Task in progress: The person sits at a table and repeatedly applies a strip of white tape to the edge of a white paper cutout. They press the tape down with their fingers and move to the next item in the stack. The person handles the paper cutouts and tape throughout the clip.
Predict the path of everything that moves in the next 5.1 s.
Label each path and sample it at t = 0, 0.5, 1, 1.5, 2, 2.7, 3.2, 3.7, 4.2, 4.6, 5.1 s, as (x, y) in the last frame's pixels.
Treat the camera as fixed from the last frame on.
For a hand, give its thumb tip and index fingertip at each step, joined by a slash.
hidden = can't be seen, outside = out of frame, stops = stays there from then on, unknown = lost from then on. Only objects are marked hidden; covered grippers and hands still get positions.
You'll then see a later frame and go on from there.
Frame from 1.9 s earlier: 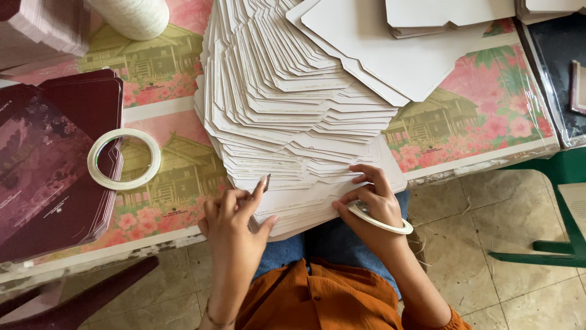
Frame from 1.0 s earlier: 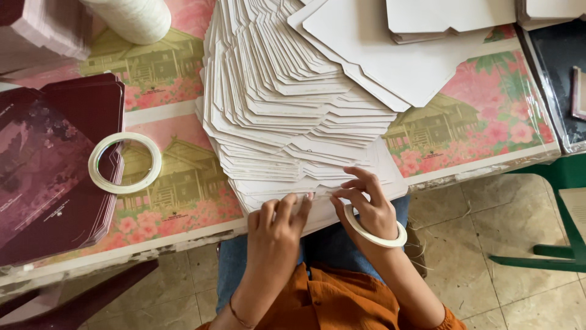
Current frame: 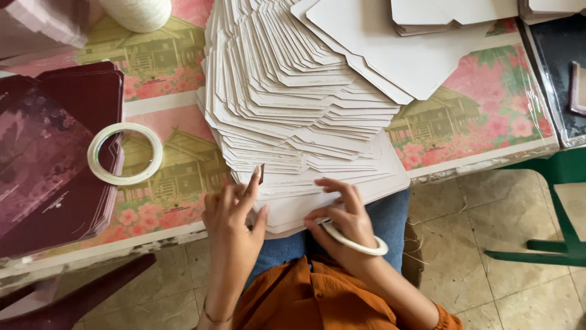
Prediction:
white tape roll: (355, 238) (335, 241) (345, 239) (338, 238) (387, 227) (393, 226) (380, 223) (348, 243) (356, 243) (384, 223) (386, 215)
bunch of white paper cutouts: (316, 192) (316, 192) (316, 192) (316, 192) (316, 192) (322, 172) (320, 184) (319, 192) (319, 192) (319, 192) (321, 174)
left hand: (266, 207)/(256, 172) (278, 219)/(258, 176) (265, 214)/(256, 177) (272, 218)/(258, 179) (276, 221)/(259, 178) (307, 159)/(325, 142) (294, 217)/(315, 195) (269, 215)/(266, 180) (276, 222)/(267, 181) (304, 212)/(291, 174) (293, 161)/(320, 137)
right hand: (306, 222)/(308, 219) (287, 219)/(287, 215) (293, 224)/(300, 224) (291, 217)/(297, 219) (336, 208)/(348, 207) (349, 184)/(357, 184) (339, 192)/(341, 197) (299, 223)/(300, 222) (308, 221)/(308, 219) (343, 203)/(351, 205) (347, 182)/(347, 180)

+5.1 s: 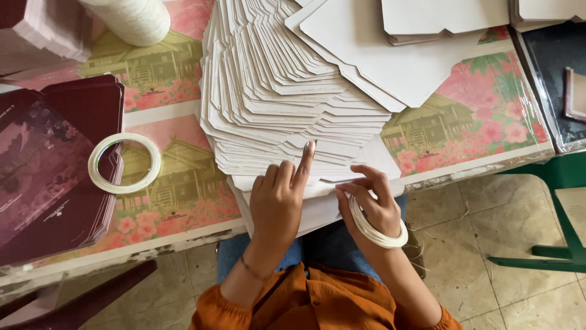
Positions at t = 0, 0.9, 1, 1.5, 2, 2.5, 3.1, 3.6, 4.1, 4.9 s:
white tape roll: (378, 223) (335, 254) (329, 252) (394, 234) (397, 232) (383, 219) (371, 240) (330, 251) (382, 240) (375, 224)
bunch of white paper cutouts: (314, 182) (315, 200) (315, 200) (315, 200) (315, 200) (317, 186) (313, 199) (313, 199) (313, 199) (313, 185)
left hand: (286, 169)/(312, 147) (267, 234)/(261, 200) (265, 235)/(260, 201) (272, 235)/(267, 201) (342, 225)/(333, 188) (285, 176)/(310, 150) (309, 205)/(327, 190) (265, 229)/(260, 195) (273, 233)/(261, 194) (282, 167)/(307, 146)
right hand: (340, 190)/(339, 188) (287, 238)/(290, 239) (282, 233)/(288, 236) (343, 215)/(353, 213) (344, 211)/(353, 209) (340, 191)/(345, 189) (336, 205)/(336, 206) (283, 235)/(284, 236) (333, 219)/(342, 220) (339, 191)/(337, 191)

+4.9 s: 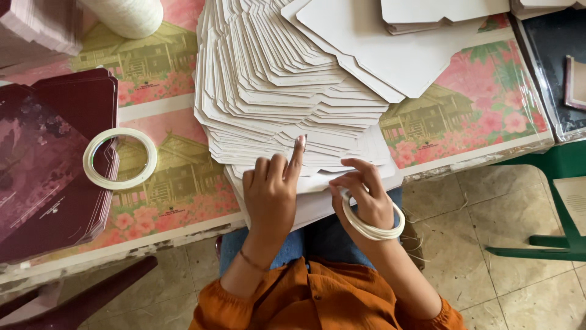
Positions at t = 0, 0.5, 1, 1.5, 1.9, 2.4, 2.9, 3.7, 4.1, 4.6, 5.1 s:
white tape roll: (373, 216) (367, 236) (323, 246) (379, 224) (391, 227) (372, 219) (351, 241) (387, 224) (394, 230) (376, 213) (365, 215)
bunch of white paper cutouts: (310, 179) (311, 192) (311, 192) (311, 192) (311, 192) (311, 192) (311, 192) (311, 192) (311, 192) (310, 177) (308, 180)
left hand: (279, 161)/(304, 140) (310, 206)/(319, 187) (262, 227)/(256, 190) (270, 227)/(265, 194) (288, 203)/(313, 177) (294, 213)/(311, 193) (264, 210)/(267, 186) (272, 227)/(266, 192) (297, 205)/(318, 176) (283, 147)/(301, 134) (288, 207)/(300, 187)
right hand: (336, 185)/(334, 184) (326, 206)/(330, 204) (279, 223)/(284, 227) (336, 209)/(342, 209) (342, 200)/(347, 201) (335, 193)/(336, 194) (302, 227)/(303, 221) (338, 208)/(346, 209) (343, 200)/(350, 200) (342, 180)/(336, 176) (325, 190)/(324, 189)

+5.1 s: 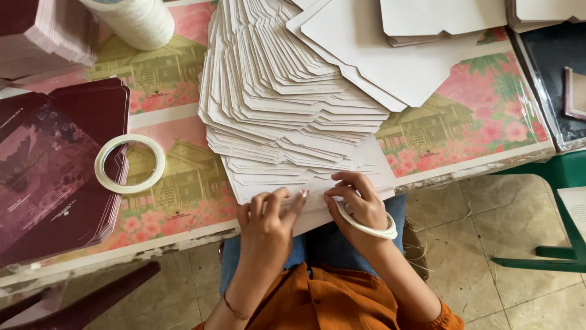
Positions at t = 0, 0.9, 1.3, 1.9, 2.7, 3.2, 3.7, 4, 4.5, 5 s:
white tape roll: (367, 220) (313, 234) (341, 228) (368, 223) (360, 227) (324, 240) (350, 236) (366, 227) (369, 217) (375, 225)
left hand: (292, 211)/(304, 192) (255, 208)/(244, 176) (261, 213)/(246, 171) (318, 209)/(312, 176) (289, 208)/(308, 193) (257, 211)/(251, 174) (261, 217)/(249, 175) (262, 217)/(253, 175) (263, 214)/(256, 177) (286, 173)/(310, 144)
right hand: (329, 195)/(328, 194) (269, 214)/(269, 212) (296, 205)/(299, 198) (323, 193)/(334, 193) (323, 193)/(327, 196) (276, 221)/(279, 220) (302, 214)/(309, 212) (317, 223)/(323, 218) (328, 202)/(335, 205) (334, 185)/(337, 185)

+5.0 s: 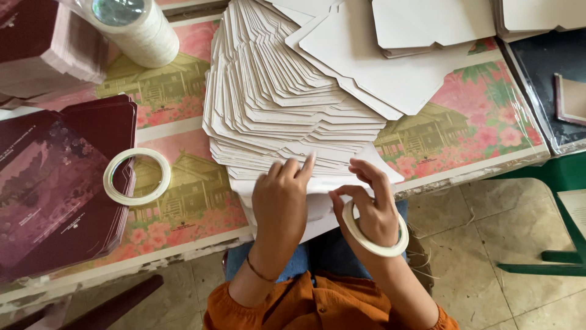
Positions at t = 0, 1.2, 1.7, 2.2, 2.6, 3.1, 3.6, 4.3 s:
white tape roll: (375, 229) (361, 235) (321, 243) (366, 235) (371, 225) (385, 230) (362, 239) (315, 244)
bunch of white paper cutouts: (313, 186) (309, 198) (311, 197) (311, 197) (311, 197) (317, 178) (312, 197) (311, 196)
left hand: (288, 181)/(311, 153) (313, 213)/(313, 198) (258, 221)/(255, 185) (267, 224)/(257, 186) (286, 218)/(270, 187) (290, 156)/(318, 140) (304, 215)/(320, 199) (267, 227)/(254, 185)
right hand: (335, 192)/(338, 191) (325, 204)/(326, 203) (277, 228)/(279, 225) (318, 213)/(325, 211) (329, 207)/(341, 210) (344, 188)/(349, 189) (328, 208)/(329, 209) (275, 224)/(278, 223)

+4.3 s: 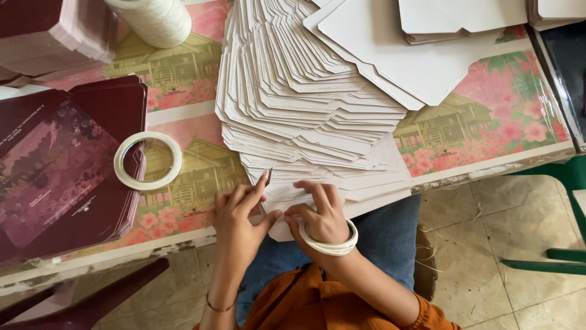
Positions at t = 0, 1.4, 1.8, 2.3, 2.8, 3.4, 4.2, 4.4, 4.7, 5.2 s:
white tape roll: (328, 236) (386, 217) (381, 243) (330, 236) (391, 228) (397, 219) (377, 237) (383, 232) (377, 243) (338, 236)
left hand: (278, 217)/(266, 174) (304, 201)/(320, 186) (306, 201)/(327, 183) (274, 214)/(268, 178) (277, 217)/(270, 178) (301, 179)/(326, 153) (319, 203)/(331, 186) (296, 200)/(311, 188) (327, 201)/(336, 184) (272, 216)/(269, 176)
right hand: (287, 214)/(290, 213) (348, 186)/(349, 175) (342, 211)/(341, 210) (288, 215)/(293, 216) (343, 204)/(352, 203) (350, 184)/(359, 185) (341, 201)/(342, 203) (346, 196)/(346, 196) (342, 209)/(343, 211) (289, 220)/(293, 217)

